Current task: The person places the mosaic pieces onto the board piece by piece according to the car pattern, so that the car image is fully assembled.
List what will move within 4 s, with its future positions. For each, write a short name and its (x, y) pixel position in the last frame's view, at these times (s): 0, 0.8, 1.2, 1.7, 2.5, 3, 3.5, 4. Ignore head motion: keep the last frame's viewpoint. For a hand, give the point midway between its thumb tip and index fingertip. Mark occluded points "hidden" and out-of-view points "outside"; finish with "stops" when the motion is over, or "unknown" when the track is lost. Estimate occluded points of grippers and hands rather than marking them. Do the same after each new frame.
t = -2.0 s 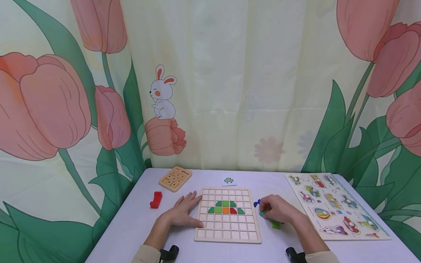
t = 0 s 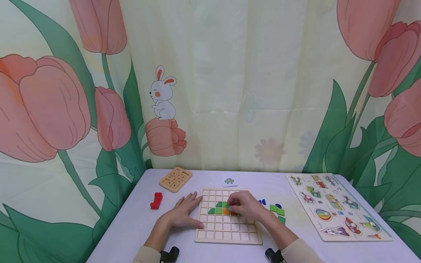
dark green quarter-circle tile: (228, 207) (215, 211) (211, 214) stops
right hand: (229, 210) (217, 213) (213, 216) (212, 218) stops

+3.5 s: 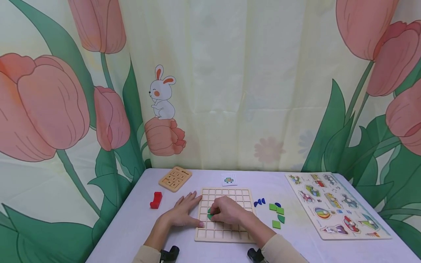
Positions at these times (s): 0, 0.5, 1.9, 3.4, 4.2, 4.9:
light green square tile: (276, 224) (276, 224) (276, 224) (276, 224) (271, 221) (267, 219)
right hand: (212, 220) (213, 220) (245, 205) (278, 224) (274, 224) (269, 222)

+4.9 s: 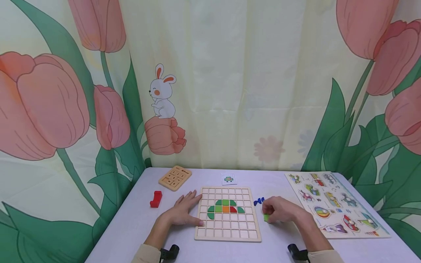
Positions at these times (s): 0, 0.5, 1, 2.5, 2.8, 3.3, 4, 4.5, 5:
light green square tile: (266, 218) (265, 216) (260, 209) (235, 202) (230, 203) (225, 207) (219, 212) (219, 215) (217, 216)
right hand: (269, 221) (266, 219) (261, 213) (236, 204) (231, 205) (226, 207) (220, 212) (217, 215) (216, 216)

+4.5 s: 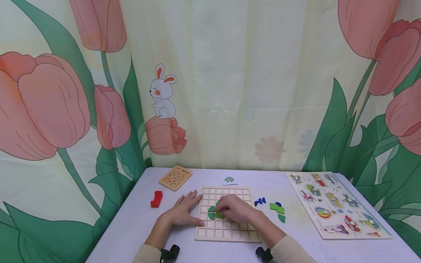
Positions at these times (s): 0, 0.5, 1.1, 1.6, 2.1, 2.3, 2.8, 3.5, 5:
right hand: (218, 215) (216, 216) (218, 219) (218, 219) (229, 205) (237, 201) (250, 198) (267, 200) (272, 208)

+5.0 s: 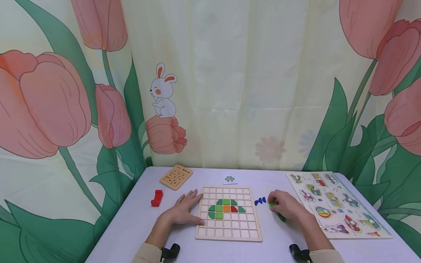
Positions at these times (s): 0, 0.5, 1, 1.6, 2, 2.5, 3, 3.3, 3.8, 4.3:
light green square tile: (272, 205) (270, 205) (265, 205) (251, 204) (247, 207) (240, 209) (233, 209) (231, 210) (227, 212) (227, 215)
right hand: (272, 207) (270, 208) (265, 208) (252, 205) (248, 206) (240, 209) (233, 210) (231, 210) (228, 212) (226, 215)

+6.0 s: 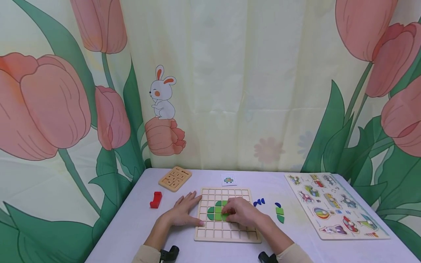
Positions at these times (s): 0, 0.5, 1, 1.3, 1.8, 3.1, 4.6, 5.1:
right hand: (225, 219) (225, 218) (233, 204) (238, 203) (250, 200) (277, 207) (280, 212) (279, 209)

